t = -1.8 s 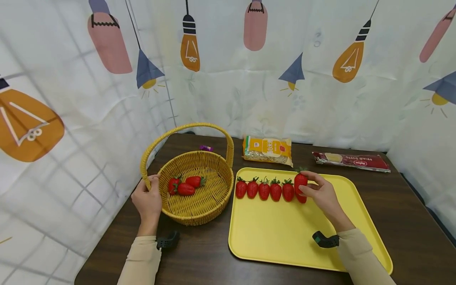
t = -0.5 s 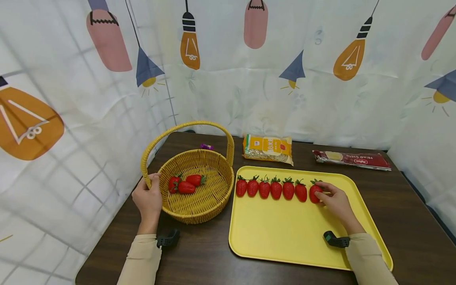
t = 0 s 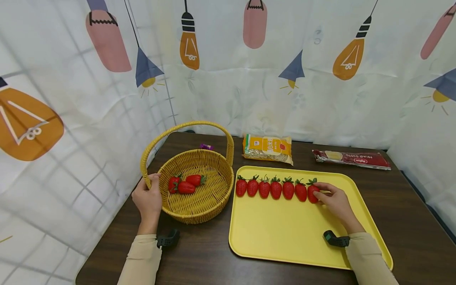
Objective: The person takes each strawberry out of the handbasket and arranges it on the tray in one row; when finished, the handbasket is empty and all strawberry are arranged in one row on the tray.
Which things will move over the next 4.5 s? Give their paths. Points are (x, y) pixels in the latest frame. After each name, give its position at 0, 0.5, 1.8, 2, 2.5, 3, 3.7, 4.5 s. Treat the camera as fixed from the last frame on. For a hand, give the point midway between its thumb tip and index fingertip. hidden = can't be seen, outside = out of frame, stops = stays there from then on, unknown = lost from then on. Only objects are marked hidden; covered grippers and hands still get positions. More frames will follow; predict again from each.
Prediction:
red strawberry: (186, 188) (186, 188) (186, 188) (186, 188) (186, 188) (186, 188) (186, 188) (185, 199)
right hand: (309, 189) (310, 188) (233, 176) (218, 177) (192, 180) (176, 174) (173, 178) (171, 197)

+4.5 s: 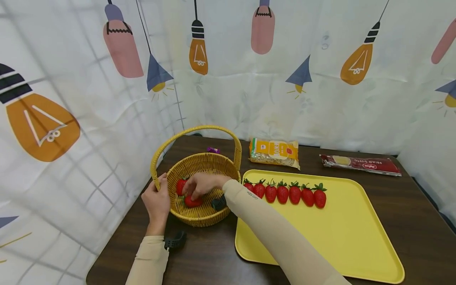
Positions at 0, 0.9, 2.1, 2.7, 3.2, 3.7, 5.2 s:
red strawberry: (192, 201) (191, 212) (208, 187) (234, 187) (265, 188) (302, 191) (340, 196)
right hand: (178, 199) (180, 220) (198, 187) (225, 187) (256, 188) (295, 189) (335, 193)

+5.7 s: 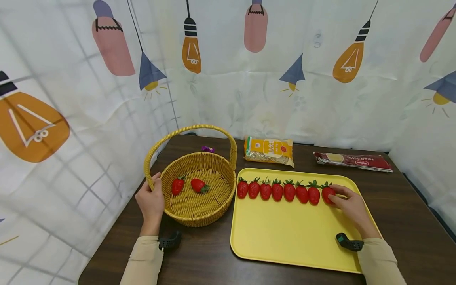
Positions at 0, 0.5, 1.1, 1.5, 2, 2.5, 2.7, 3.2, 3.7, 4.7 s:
right hand: (325, 192) (326, 193) (325, 194) (331, 191) (325, 184) (275, 173) (251, 176) (215, 175) (192, 178) (183, 172)

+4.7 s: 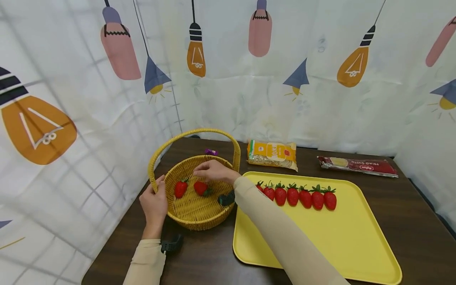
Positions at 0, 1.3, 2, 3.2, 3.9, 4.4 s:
red strawberry: (201, 188) (198, 188) (190, 186) (226, 193) (259, 202) (290, 196)
right hand: (186, 174) (188, 191) (181, 189) (217, 192) (252, 198) (285, 187)

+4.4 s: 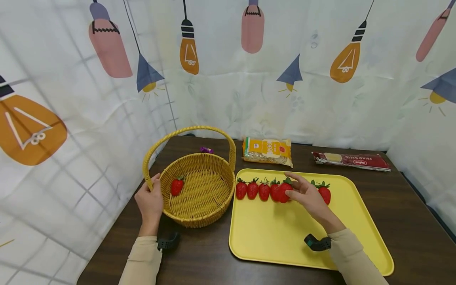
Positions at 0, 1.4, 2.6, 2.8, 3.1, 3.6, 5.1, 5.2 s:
red strawberry: (284, 192) (339, 195) (336, 195) stops
right hand: (280, 183) (336, 190) (332, 191) (334, 191) (343, 181) (310, 169) (200, 178) (195, 179)

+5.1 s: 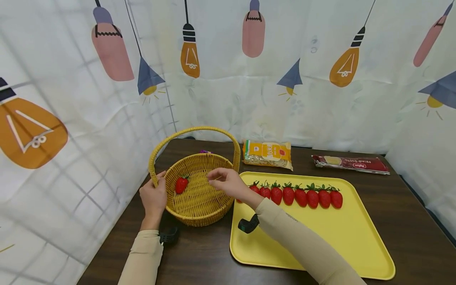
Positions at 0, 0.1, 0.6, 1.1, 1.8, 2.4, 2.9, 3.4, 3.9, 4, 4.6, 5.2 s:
red strawberry: (181, 184) (181, 184) (181, 184) (181, 184) (181, 184) (179, 187) (178, 197) (177, 206) (177, 203) (179, 199) (191, 186) (209, 188)
right hand: (201, 181) (196, 182) (179, 180) (174, 173) (174, 170) (171, 184) (165, 195) (164, 206) (164, 202) (165, 198) (178, 184) (198, 185)

